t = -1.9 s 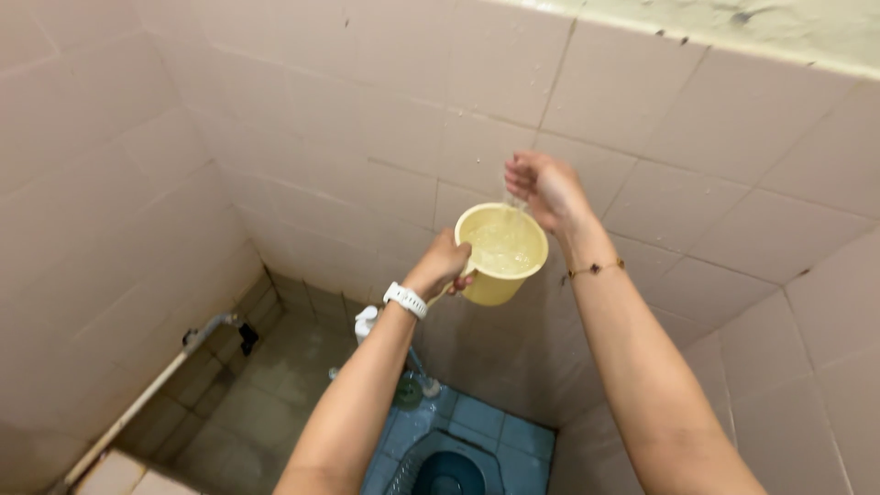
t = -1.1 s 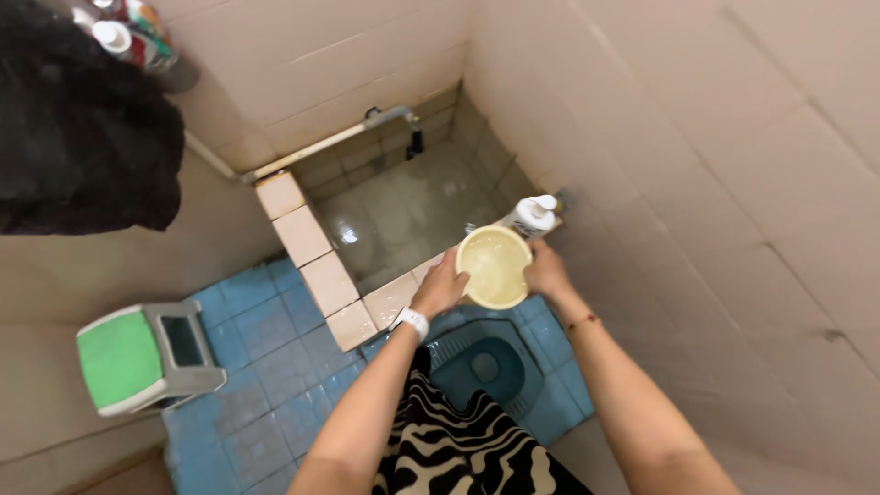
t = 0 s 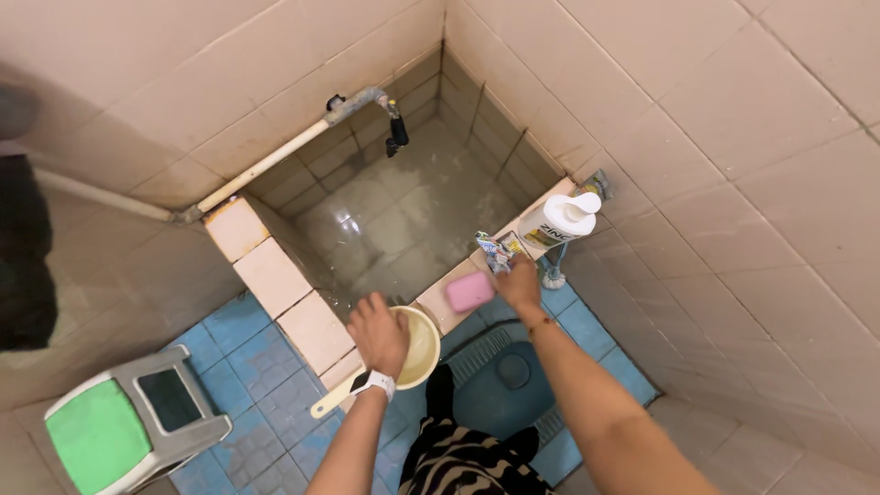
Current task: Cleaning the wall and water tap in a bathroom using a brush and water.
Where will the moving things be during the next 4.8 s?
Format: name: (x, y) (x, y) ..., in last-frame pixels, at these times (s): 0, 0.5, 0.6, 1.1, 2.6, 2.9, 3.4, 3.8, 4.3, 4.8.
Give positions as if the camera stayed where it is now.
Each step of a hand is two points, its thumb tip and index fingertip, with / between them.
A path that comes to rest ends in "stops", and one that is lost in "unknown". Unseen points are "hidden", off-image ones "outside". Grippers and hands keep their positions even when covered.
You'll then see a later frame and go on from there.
pale yellow plastic water dipper: (411, 348) (399, 328) (399, 328) (399, 328) hidden hidden hidden hidden hidden hidden
brown scrub brush with white and yellow bristles: (514, 252) (514, 240) (517, 239) (532, 242) outside outside hidden hidden hidden hidden
left hand: (401, 314)/(381, 301) (471, 297)/(461, 273) (478, 297)/(470, 272) (493, 269)/(488, 239) outside outside unknown
right hand: (498, 270)/(505, 264) (521, 270)/(531, 248) (520, 269)/(532, 250) (532, 267)/(545, 248) outside outside unknown

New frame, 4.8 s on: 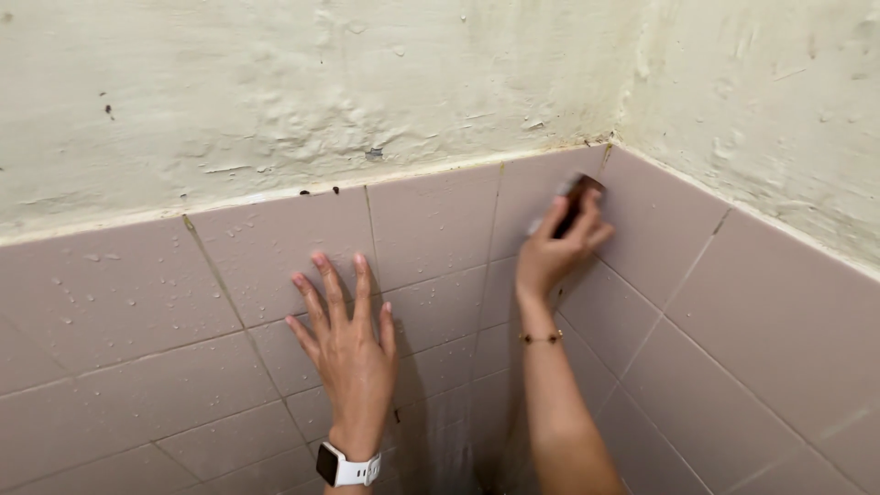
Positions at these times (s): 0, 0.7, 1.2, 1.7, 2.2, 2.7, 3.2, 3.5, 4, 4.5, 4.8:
brown scrub brush with white and yellow bristles: (573, 205) (588, 170) (560, 185) (560, 189) (568, 220) (546, 206) (483, 250) (513, 244) (461, 209) (374, 228) (356, 205)
left hand: (386, 304)/(360, 256) (383, 305)/(359, 258) (398, 296)/(368, 250) (397, 298)/(372, 250) (396, 299)/(372, 251) (383, 307)/(370, 259) (387, 308)/(373, 266) (414, 306)/(404, 262) (409, 302)/(379, 264) (344, 317)/(304, 284) (284, 344)/(237, 314)
right hand: (529, 201)/(566, 179) (552, 173)/(585, 153) (550, 175)/(582, 152) (541, 188)/(576, 168) (558, 206)/(592, 195) (500, 211)/(547, 192) (481, 250)/(508, 227) (485, 250)/(503, 230) (448, 231)/(474, 200) (368, 239)/(372, 209) (321, 224)/(346, 177)

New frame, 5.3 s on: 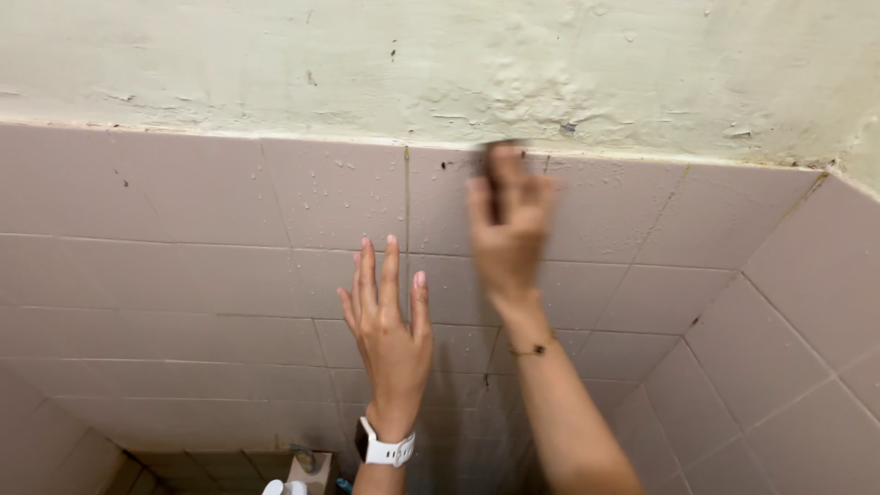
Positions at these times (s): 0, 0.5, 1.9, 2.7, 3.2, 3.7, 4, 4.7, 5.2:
brown scrub brush with white and yellow bristles: (500, 180) (480, 191) (552, 179) (558, 197) (506, 184) (430, 237) (463, 185) (579, 231) (685, 204)
left hand: (417, 281)/(389, 242) (395, 291)/(366, 252) (403, 284)/(378, 246) (408, 286)/(385, 248) (380, 284)/(353, 249) (368, 285)/(342, 250) (361, 291)/(333, 256) (464, 278)/(447, 238) (506, 280)/(489, 242)
right hand: (485, 185)/(514, 150) (472, 194)/(497, 159) (521, 178)/(553, 152) (516, 192)/(546, 171) (465, 199)/(472, 186) (436, 240)/(431, 228) (436, 212)/(435, 189) (558, 243)/(589, 232) (640, 208)/(675, 191)

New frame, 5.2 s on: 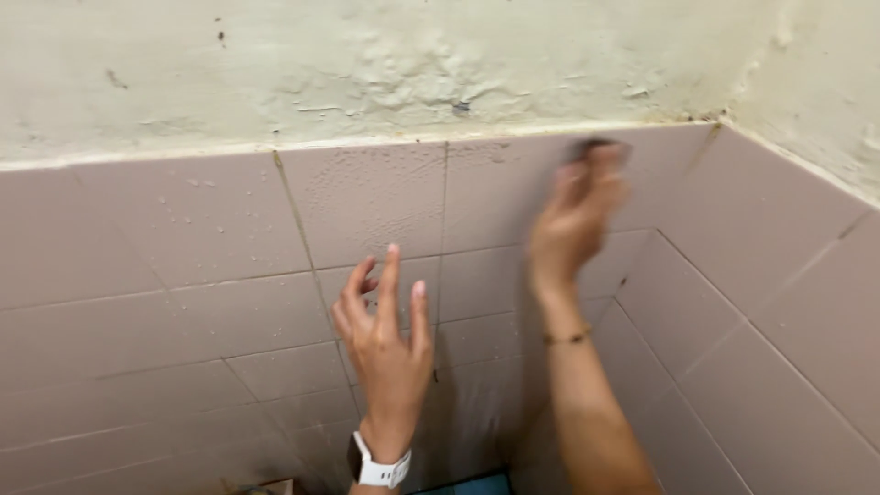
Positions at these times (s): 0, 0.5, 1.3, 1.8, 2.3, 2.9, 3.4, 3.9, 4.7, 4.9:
brown scrub brush with white and yellow bristles: (594, 169) (498, 163) (348, 175) (295, 182) (205, 180) (247, 261) (394, 309) outside outside outside
left hand: (420, 289)/(392, 249) (326, 294)/(290, 257) (167, 369)/(111, 338) (142, 384)/(88, 354) (120, 392)/(66, 360) (134, 395)/(88, 356) (220, 397)/(193, 364) outside outside outside
right hand: (551, 180)/(582, 157) (456, 170)/(491, 140) (294, 185)/(321, 138) (264, 209)/(265, 169) (207, 206)/(188, 178) (273, 257)/(252, 247) (405, 292)/(411, 278) (298, 475)/(295, 472) outside outside

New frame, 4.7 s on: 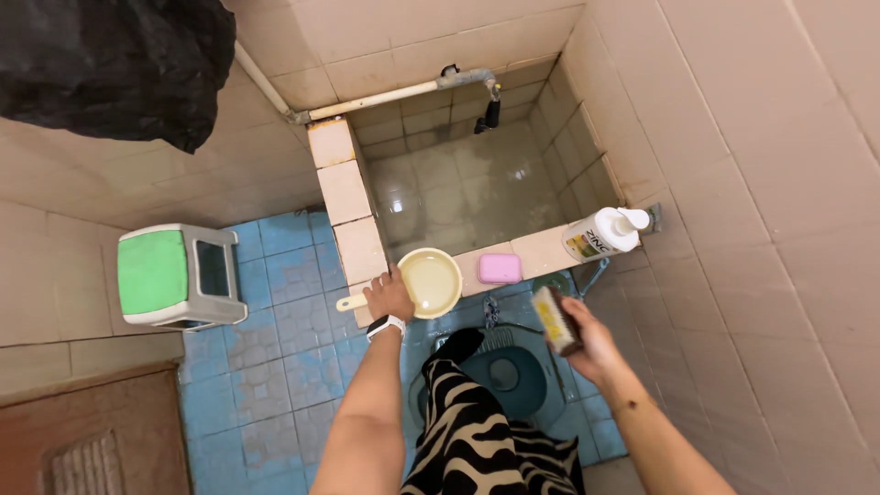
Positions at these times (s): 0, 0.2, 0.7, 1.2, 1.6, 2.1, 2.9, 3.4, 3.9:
pale yellow plastic water dipper: (428, 283) (418, 282) (443, 279) outside hidden hidden hidden hidden hidden
brown scrub brush with white and yellow bristles: (555, 320) (515, 302) (540, 271) (876, 403) outside hidden hidden hidden hidden
left hand: (402, 294)/(393, 264) (384, 295)/(376, 283) (397, 304)/(392, 294) (752, 259)/(747, 235) unknown
right hand: (570, 301)/(558, 298) (527, 284)/(518, 283) (555, 254)/(543, 253) (845, 405)/(828, 366) outside unknown

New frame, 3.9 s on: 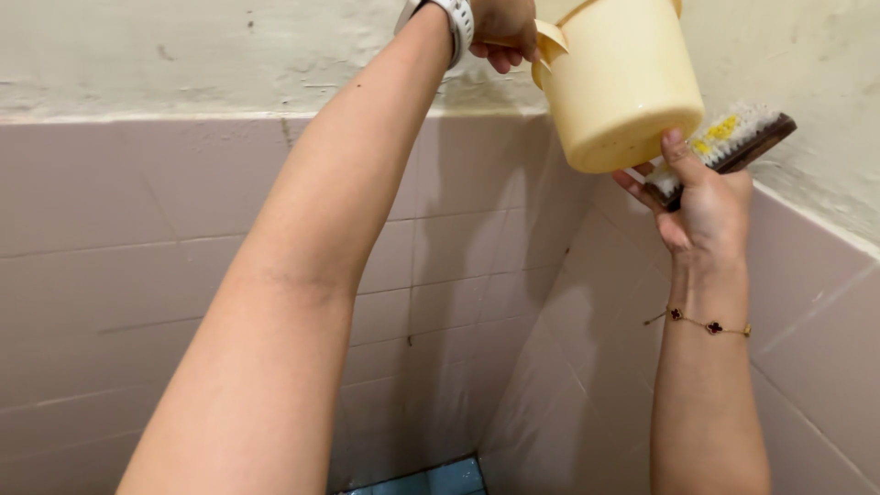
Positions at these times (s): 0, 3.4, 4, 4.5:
pale yellow plastic water dipper: (619, 80) (296, 291) outside outside
brown scrub brush with white and yellow bristles: (720, 151) (381, 290) outside outside
left hand: (530, 54)/(523, 59) (197, 348)/(156, 340) outside outside
right hand: (670, 128)/(668, 119) (348, 310)/(340, 288) outside outside

